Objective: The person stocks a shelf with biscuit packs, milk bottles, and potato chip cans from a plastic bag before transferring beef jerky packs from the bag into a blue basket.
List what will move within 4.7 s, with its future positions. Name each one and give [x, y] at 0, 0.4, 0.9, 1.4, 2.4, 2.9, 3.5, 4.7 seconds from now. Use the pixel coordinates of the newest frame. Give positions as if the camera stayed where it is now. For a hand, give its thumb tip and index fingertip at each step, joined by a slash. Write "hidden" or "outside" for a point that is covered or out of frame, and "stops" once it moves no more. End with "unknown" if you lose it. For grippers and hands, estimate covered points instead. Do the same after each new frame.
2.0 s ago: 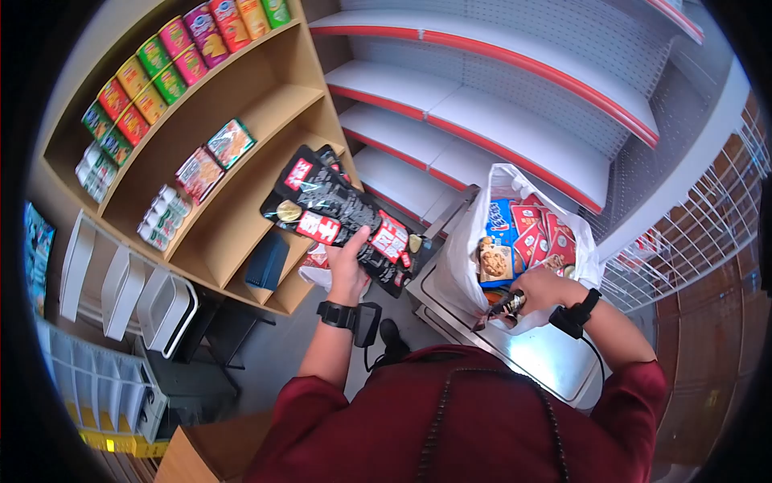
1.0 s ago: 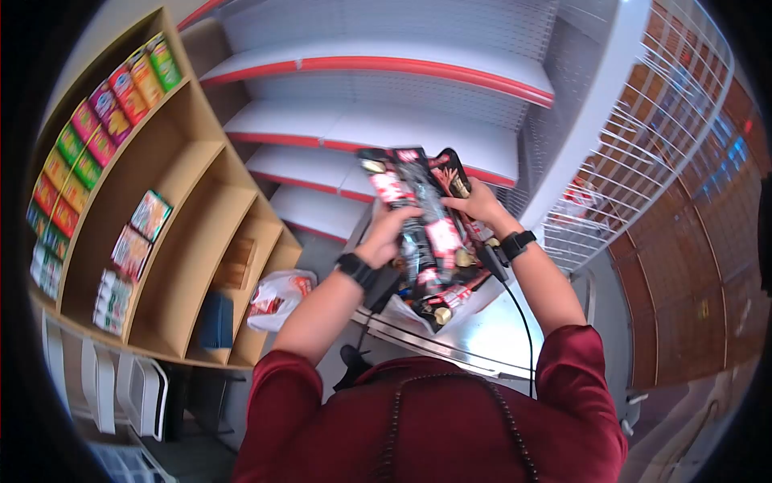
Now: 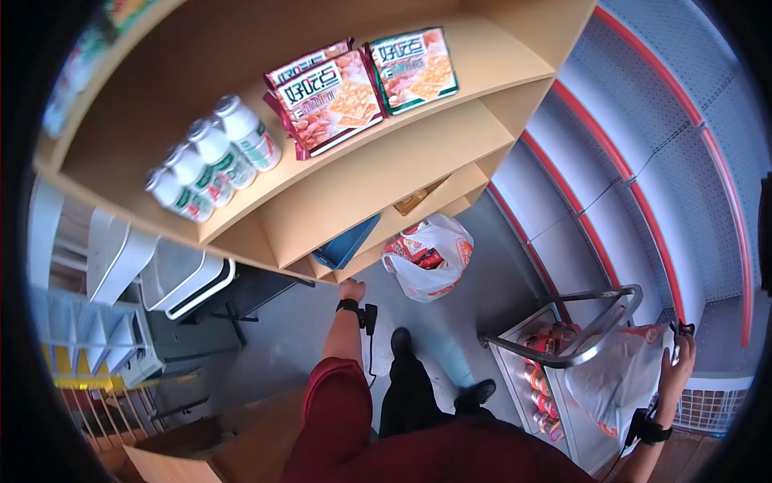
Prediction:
blue plastic basket: [346, 243] [344, 252] [381, 302] [648, 467] hidden [666, 464] [637, 450] [635, 453]
black beef jerky pack: [683, 364] [683, 364] [683, 364] [683, 364] [683, 364] [683, 364] [683, 364] [642, 445]
black beef jerky pack: [664, 408] [664, 408] [664, 408] [664, 408] [664, 408] [664, 408] [658, 404] [713, 376]
left hand: [365, 283]/[359, 283] [359, 272]/[352, 263] [360, 329]/[357, 328] outside unknown
right hand: [671, 354]/[681, 339] [633, 369]/[643, 354] [602, 389]/[614, 371] [629, 481]/outside unknown

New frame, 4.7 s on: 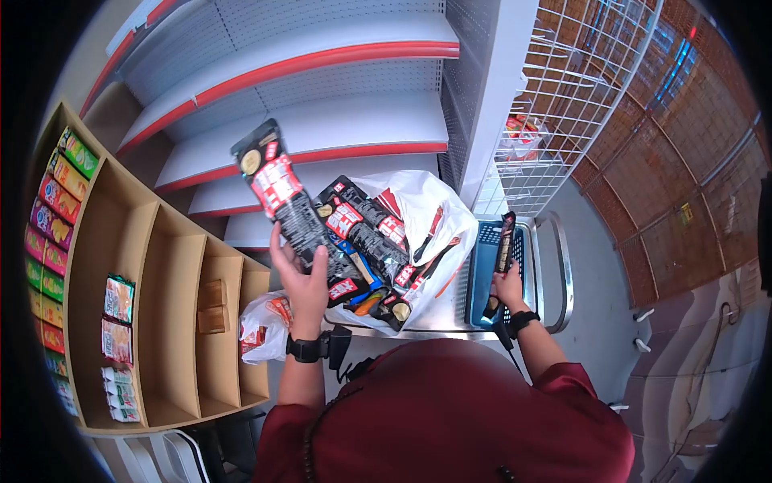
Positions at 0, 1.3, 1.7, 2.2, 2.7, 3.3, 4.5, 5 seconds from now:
black beef jerky pack: [502, 260] [497, 308] [497, 308] [497, 308] [497, 308] [497, 308] hidden hidden
black beef jerky pack: [285, 199] [506, 269] hidden hidden hidden hidden hidden hidden
black beef jerky pack: [364, 242] [365, 242] [439, 215] [513, 258] [499, 274] [497, 271] hidden hidden
black beef jerky pack: [372, 213] [372, 213] [372, 213] [358, 209] [351, 182] [523, 255] [500, 290] [493, 260]
black beef jerky pack: [416, 280] [416, 280] [416, 280] [416, 280] [416, 280] [412, 288] [501, 252] [502, 274]
left hand: [321, 248]/[277, 224] [389, 254]/[373, 240] [447, 278]/[447, 250] [401, 235]/[389, 215] [389, 224]/[383, 210] [419, 271]/[403, 266] [489, 286]/[495, 253] [492, 293]/[485, 279]
right hand: [496, 275]/[514, 258] [500, 278]/[516, 259] [467, 251]/[468, 217] [516, 265]/[527, 253] [508, 253]/[519, 234] [514, 259]/[530, 249] [503, 308]/[511, 304] [518, 285]/[519, 275]

